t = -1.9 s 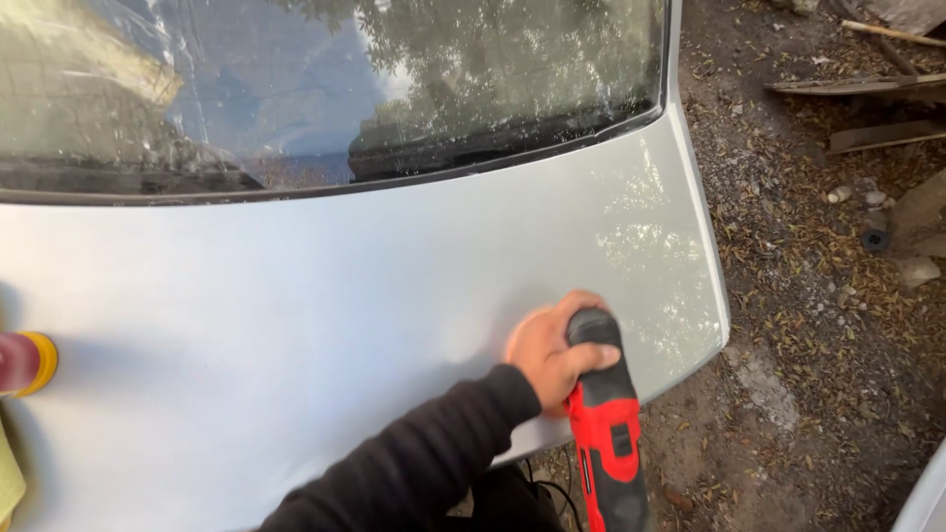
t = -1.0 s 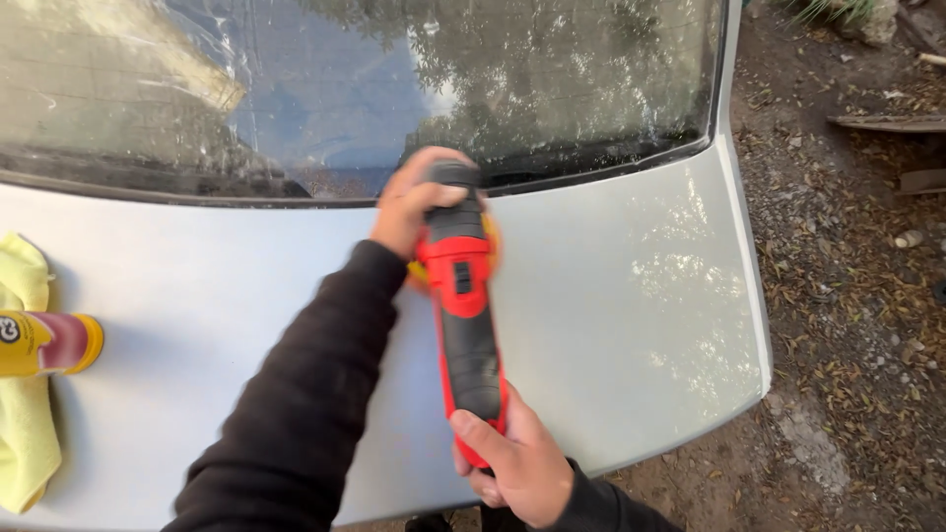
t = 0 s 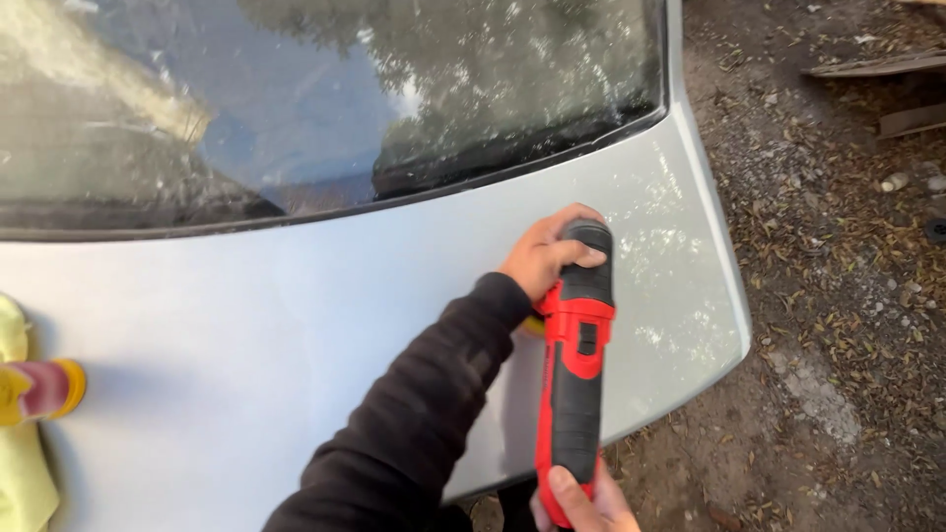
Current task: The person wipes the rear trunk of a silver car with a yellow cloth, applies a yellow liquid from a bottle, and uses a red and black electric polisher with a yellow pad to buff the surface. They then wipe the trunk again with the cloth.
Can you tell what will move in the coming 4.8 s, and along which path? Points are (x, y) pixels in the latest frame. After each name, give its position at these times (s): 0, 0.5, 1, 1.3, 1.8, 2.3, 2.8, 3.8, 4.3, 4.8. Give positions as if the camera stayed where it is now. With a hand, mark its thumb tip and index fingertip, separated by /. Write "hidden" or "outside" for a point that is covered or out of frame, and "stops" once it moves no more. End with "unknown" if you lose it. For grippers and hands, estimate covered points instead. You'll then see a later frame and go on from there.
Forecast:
red and black electric polisher: (579, 355) (381, 384) (557, 359) (630, 374) (451, 451) (537, 485) (662, 441) outside (544, 471) (621, 414)
left hand: (589, 256)/(596, 232) (326, 300)/(335, 257) (523, 271)/(521, 237) (632, 278)/(630, 248) (413, 370)/(419, 319) (482, 409)/(472, 358) (653, 351)/(641, 315) (325, 472)/(337, 409) (508, 390)/(508, 346) (605, 331)/(602, 295)
right hand: (560, 477)/(562, 425) (429, 517)/(420, 452) (590, 494)/(570, 428) (634, 495)/(616, 460) outside/(478, 518) outside/(570, 524) outside/(664, 512) outside outside outside/(639, 465)

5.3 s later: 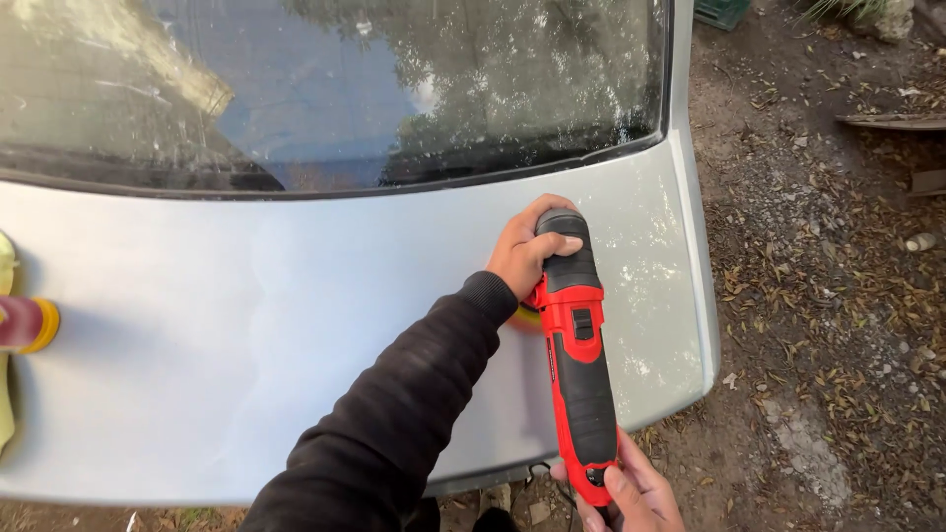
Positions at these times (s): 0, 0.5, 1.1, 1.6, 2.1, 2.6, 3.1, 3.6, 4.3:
red and black electric polisher: (576, 340) (554, 279) (433, 279) (345, 305) (398, 331) (501, 332) (551, 364) (488, 378) (378, 428)
left hand: (570, 243)/(576, 218) (542, 183)/(546, 161) (418, 184)/(430, 159) (312, 214)/(329, 182) (363, 238)/(377, 209) (483, 235)/(490, 211) (547, 268)/(552, 243) (471, 280)/(481, 254) (341, 332)/(360, 299)
right hand: (608, 467)/(590, 413) (612, 384)/(575, 353) (462, 402)/(466, 351) (383, 420)/(394, 359) (444, 447)/(457, 381) (535, 452)/(547, 386) (577, 487)/(586, 415) (522, 498)/(531, 420) outside/(440, 460)

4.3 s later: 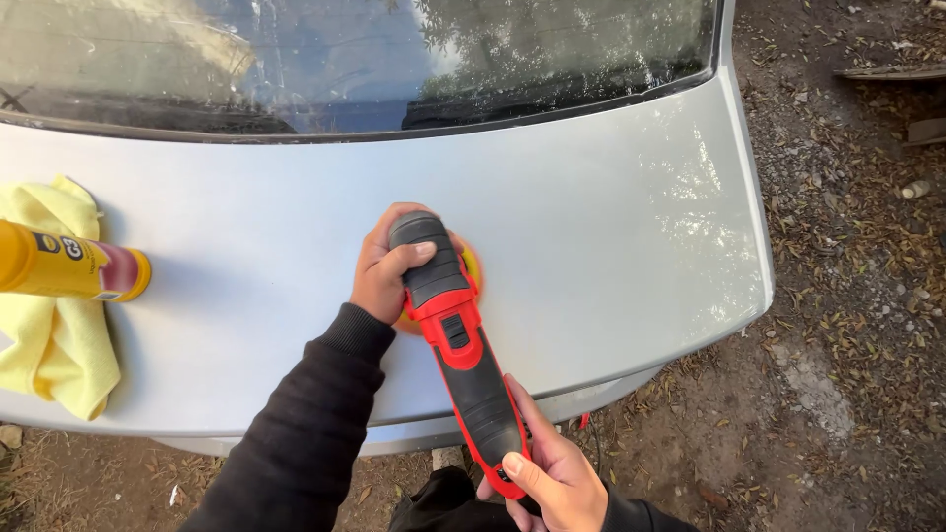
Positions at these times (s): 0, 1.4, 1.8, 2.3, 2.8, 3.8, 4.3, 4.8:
red and black electric polisher: (458, 343) (629, 374) (615, 396) (545, 418) (464, 438) (430, 230) (457, 310) (512, 417)
left hand: (423, 249)/(434, 222) (613, 279)/(613, 253) (603, 301)/(603, 273) (519, 322)/(525, 292) (425, 347)/(432, 312) (395, 138)/(405, 116) (421, 218)/(432, 194) (470, 330)/(475, 300)
right hand: (510, 455)/(510, 378) (671, 493)/(652, 415) (656, 519)/(645, 442) outside/(583, 450) outside/(511, 464) (481, 315)/(476, 263) (506, 421)/(507, 343) (573, 527)/(558, 447)

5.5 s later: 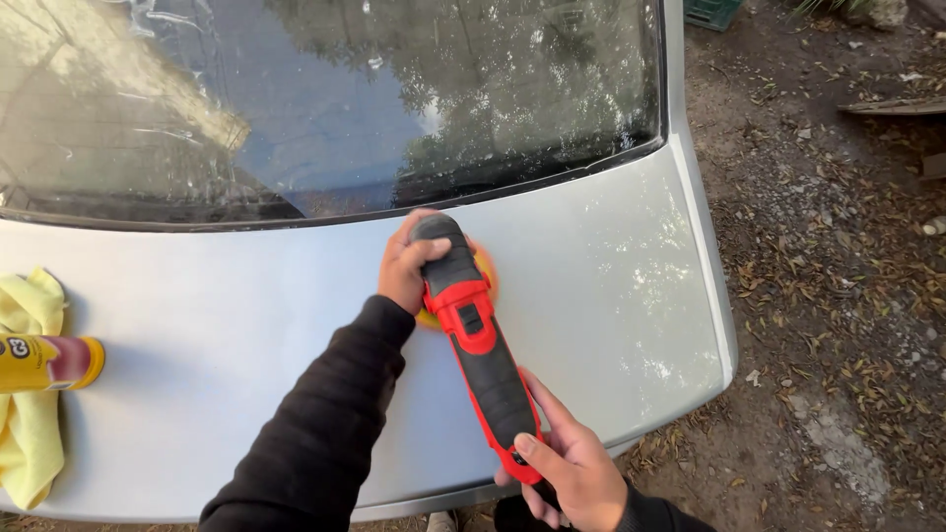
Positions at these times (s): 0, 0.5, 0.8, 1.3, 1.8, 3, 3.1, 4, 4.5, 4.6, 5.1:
red and black electric polisher: (471, 332) (487, 298) (513, 375) (591, 453) (547, 294) (577, 454) (552, 465) (466, 507) (590, 479) (608, 479) (598, 461)
left hand: (439, 247)/(448, 223) (459, 214)/(471, 191) (486, 286)/(497, 263) (564, 365)/(567, 334) (522, 209)/(530, 191) (567, 358)/(568, 334) (540, 366)/(545, 342) (417, 411)/(424, 380) (555, 390)/(557, 364) (578, 388)/(578, 362) (569, 365)/(572, 342)
right hand: (521, 440)/(519, 371) (524, 401)/(528, 339) (555, 500)/(560, 426) outside/(633, 501) (588, 400)/(586, 338) outside/(619, 506) outside/(595, 510) outside outside/(639, 518) outside/(651, 519) outside/(645, 503)

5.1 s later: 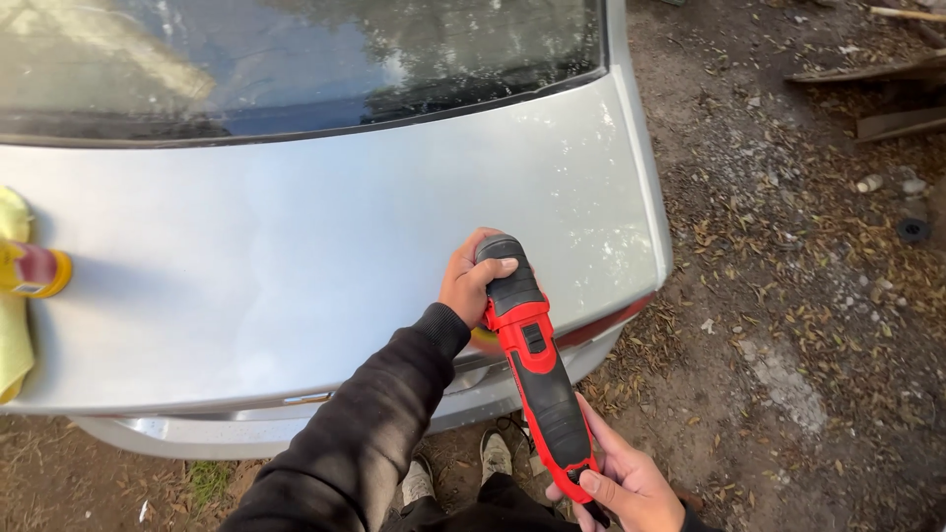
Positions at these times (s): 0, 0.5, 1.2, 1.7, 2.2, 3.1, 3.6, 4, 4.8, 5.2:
red and black electric polisher: (532, 352) (413, 408) outside outside outside (97, 413) (119, 280) (129, 279) (103, 286) (116, 283)
yellow microfiber cloth: (12, 322) (12, 322) (12, 322) (12, 322) (12, 322) (12, 322) (31, 287) outside outside outside
left hand: (508, 265)/(512, 249) (373, 317)/(372, 298) outside/(136, 495) outside outside outside/(10, 356) (54, 318)/(46, 317) outside outside outside
right hand: (581, 473)/(575, 395) (502, 445)/(474, 428) outside outside unknown

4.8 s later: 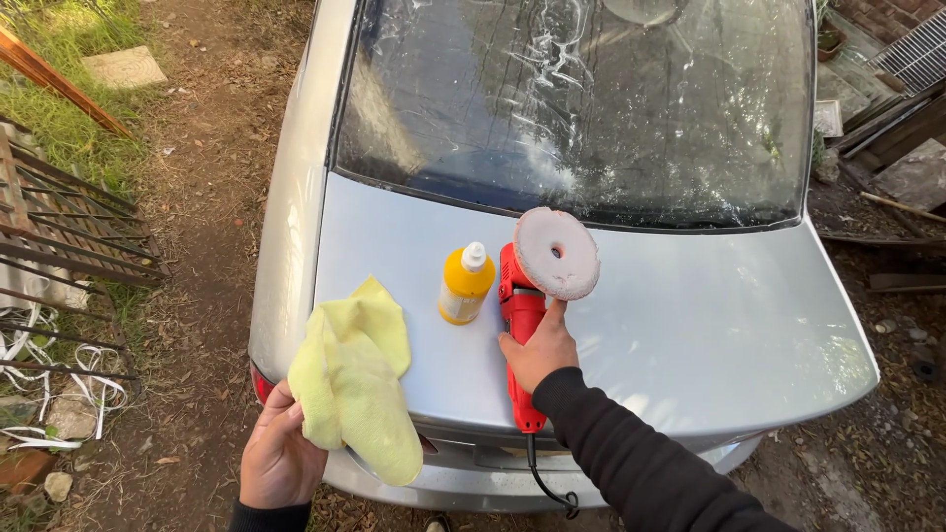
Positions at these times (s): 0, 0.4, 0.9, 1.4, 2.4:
red and black electric polisher: (529, 307) (525, 306) (525, 309) (529, 310) (788, 366)
yellow microfiber cloth: (355, 377) (357, 377) (367, 385) (398, 407) (844, 513)
left hand: (296, 405)/(310, 379) (300, 408)/(313, 381) (318, 418)/(335, 386) (357, 430)/(375, 395) (921, 523)/(891, 464)
right hand: (504, 338)/(564, 288) (500, 339)/(549, 294) (485, 347)/(548, 290) (500, 362)/(547, 295) (888, 496)/(848, 464)

